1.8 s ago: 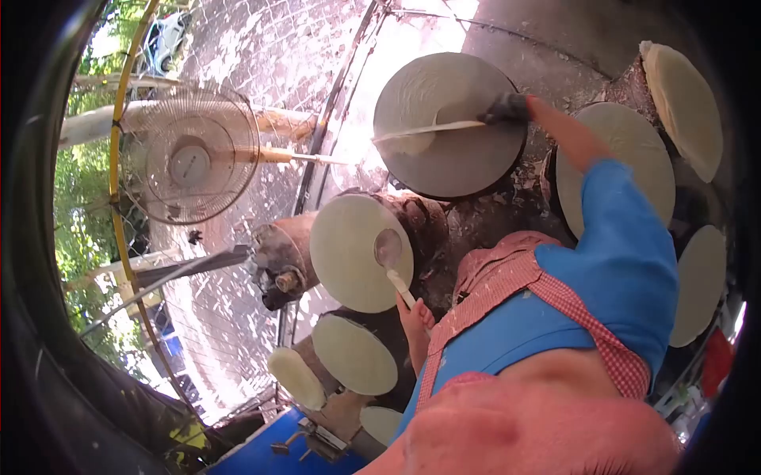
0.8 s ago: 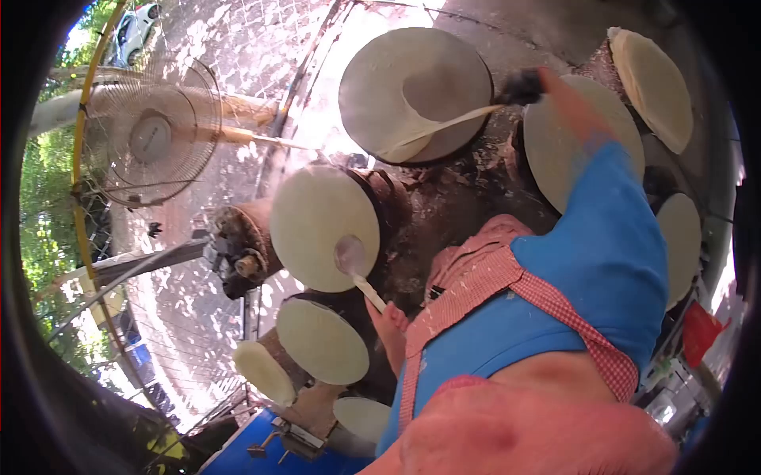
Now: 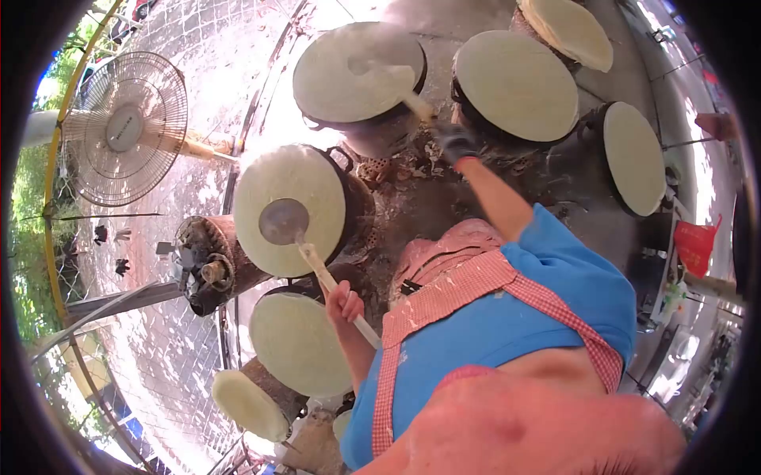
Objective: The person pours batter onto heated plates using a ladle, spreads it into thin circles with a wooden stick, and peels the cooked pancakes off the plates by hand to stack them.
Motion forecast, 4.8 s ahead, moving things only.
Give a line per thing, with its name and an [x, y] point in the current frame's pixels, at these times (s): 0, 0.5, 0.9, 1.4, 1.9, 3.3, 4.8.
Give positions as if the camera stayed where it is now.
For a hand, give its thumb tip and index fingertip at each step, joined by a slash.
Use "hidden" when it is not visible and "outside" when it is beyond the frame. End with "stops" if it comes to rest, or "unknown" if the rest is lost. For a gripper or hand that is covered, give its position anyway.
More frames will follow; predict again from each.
metal ladle with pale handle: [319, 268] [338, 244] [347, 220] [346, 216] [342, 232] [344, 134] [586, 224]
long flat wooden stick: [408, 97] [382, 118] [407, 110] [409, 49] [419, 66] [382, 85] [612, 233]
left hand: [337, 288]/[327, 272] [351, 270]/[355, 283] [360, 248]/[368, 256] [359, 235]/[357, 250] [356, 251]/[357, 263] [352, 127]/[353, 135] [579, 223]/[583, 236]
right hand: [433, 134]/[433, 132] [431, 128]/[429, 125] [445, 128]/[440, 126] [429, 73]/[432, 77] [420, 76]/[419, 79] [448, 122]/[442, 112] [618, 281]/[624, 275]

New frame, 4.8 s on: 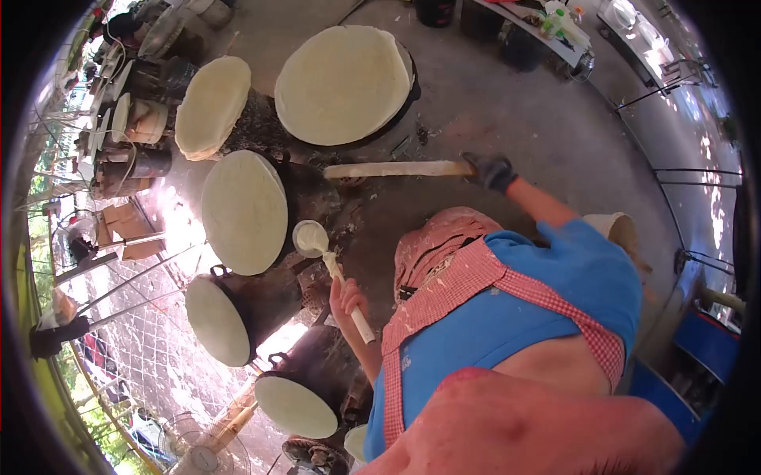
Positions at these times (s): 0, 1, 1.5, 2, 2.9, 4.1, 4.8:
metal ladle with pale handle: [335, 273] hidden hidden [295, 309] [327, 341] [438, 404] [479, 382]
long flat wooden stick: [402, 169] hidden hidden hidden [196, 122] [343, 401] [354, 473]
thin round pancake: [342, 85] hidden hidden [160, 91] [216, 104] [202, 114] [202, 114]
thin round pancake: [356, 443] [356, 443] [356, 443] [356, 443] [356, 443] [356, 443] [391, 449]

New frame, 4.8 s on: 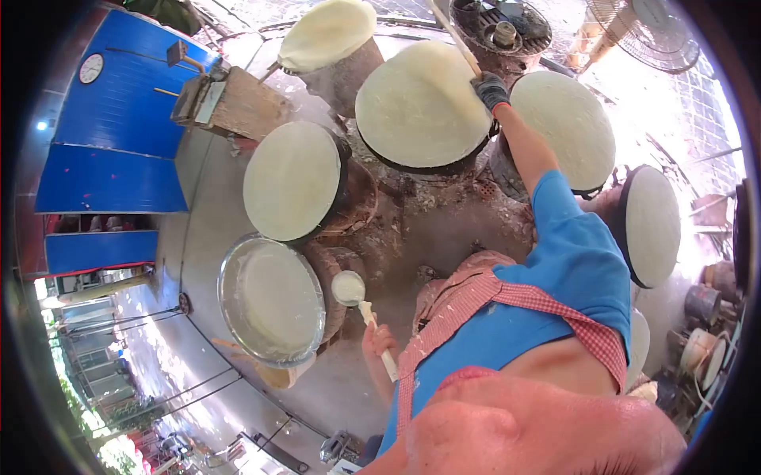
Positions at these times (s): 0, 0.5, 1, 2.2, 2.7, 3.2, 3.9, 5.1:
metal ladle with pale handle: [369, 317] [317, 312] [307, 297] [294, 297] [307, 330] [234, 348] [218, 348] [394, 76]
long flat wooden stick: [457, 42] [445, 59] hidden [289, 109] [284, 304] [269, 304] [279, 296] [475, 89]
thin round pancake: [422, 104] [394, 99] [391, 36] [328, 37] stops
left hand: [369, 323]/[375, 312] [320, 319]/[323, 311] [311, 303]/[311, 294] [297, 303]/[294, 289] [309, 326]/[308, 327] [237, 348]/[243, 353] [225, 350]/[229, 365] [394, 102]/[390, 77]
right hand: [472, 81]/[478, 81] [444, 79]/[456, 76] outside [326, 104]/[327, 94] [287, 279]/[286, 272] [297, 300]/[298, 289] [334, 302]/[346, 290] [486, 127]/[487, 124]

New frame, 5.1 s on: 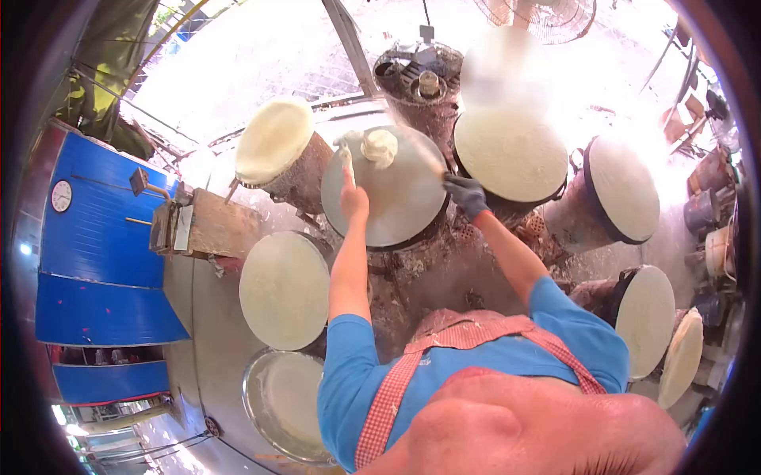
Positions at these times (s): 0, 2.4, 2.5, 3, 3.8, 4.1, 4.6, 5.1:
metal ladle with pale handle: [347, 166] [370, 338] [371, 340] [374, 357] [342, 389] [339, 403] [352, 374] [380, 343]
long flat wooden stick: [422, 152] [354, 159] [354, 182] [362, 205] [426, 242] [391, 256] [436, 199] [414, 136]
left hand: [355, 191]/[344, 168] [396, 348]/[374, 344] [396, 348]/[375, 344] [399, 364]/[376, 360] [357, 406]/[354, 402] [350, 417]/[355, 430] [368, 391]/[366, 402] [390, 360]/[387, 372]
right hand: [444, 183]/[444, 179] [403, 156]/[403, 158] [405, 165]/[400, 166] [415, 169]/[404, 173] [458, 285]/[455, 274] [435, 276]/[435, 268] [464, 232]/[462, 228] [437, 160]/[441, 160]

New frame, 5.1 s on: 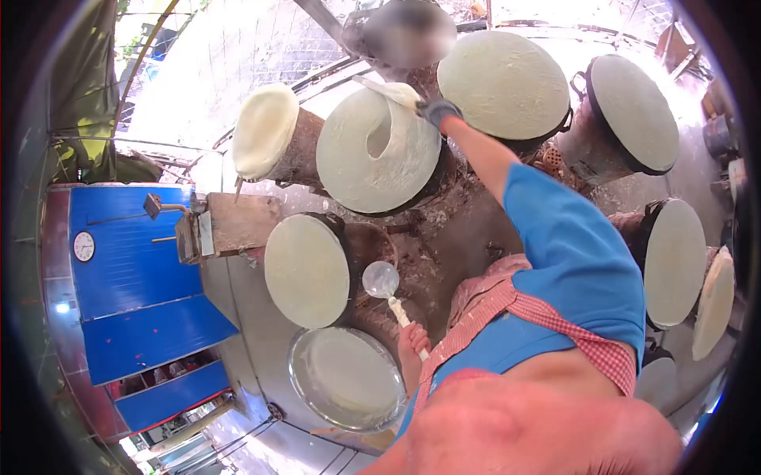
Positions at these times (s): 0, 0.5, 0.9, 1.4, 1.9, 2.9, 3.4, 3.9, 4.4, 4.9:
metal ladle with pale handle: [397, 310] [373, 326] [372, 325] [357, 246] [383, 283] [377, 389] [263, 474] [285, 412] [581, 357] [650, 414]
long flat wooden stick: [392, 94] [416, 124] [417, 106] [418, 153] [397, 211] [371, 373] [262, 421] [341, 392] [588, 364] [623, 445]
left hand: [410, 326]/[408, 337] [387, 336]/[386, 350] [378, 335]/[380, 345] [365, 246]/[363, 257] [392, 285]/[396, 287] [380, 388]/[381, 389] outside/[266, 470] [301, 413]/[304, 419] [579, 353]/[572, 361] [644, 416]/[650, 413]
right hand: [423, 112]/[428, 111] [444, 163]/[445, 165] [443, 129]/[443, 121] [473, 161]/[465, 149] [468, 219]/[457, 206] [386, 367]/[386, 355] [312, 419]/[305, 407] [403, 395]/[410, 383] [572, 412]/[576, 408] [587, 451]/[593, 455]

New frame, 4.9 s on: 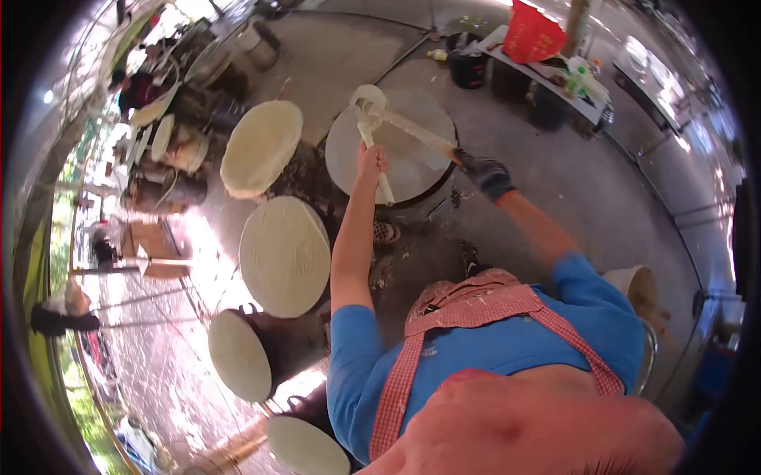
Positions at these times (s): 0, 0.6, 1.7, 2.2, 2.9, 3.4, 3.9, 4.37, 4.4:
metal ladle with pale handle: [369, 140] [313, 126] [353, 222] [373, 275] [388, 307] [397, 325] [383, 338] [393, 358] [392, 358]
long flat wooden stick: [416, 131] [421, 117] [385, 128] [396, 147] [360, 155] [387, 172] [415, 207] [407, 203] [423, 200]
left hand: [377, 148]/[369, 138] [335, 148]/[310, 131] [372, 245]/[349, 229] [397, 282]/[375, 278] [411, 308]/[391, 309] [418, 325]/[398, 327] [400, 350]/[392, 341] [408, 370]/[406, 373] [410, 371]/[408, 379]
right hand: [468, 167]/[463, 150] [441, 142]/[438, 139] [426, 136]/[427, 139] [441, 133]/[435, 134] [411, 120]/[410, 123] [427, 124]/[421, 128] [468, 234]/[464, 225] [457, 215]/[458, 209] [463, 216]/[462, 211]

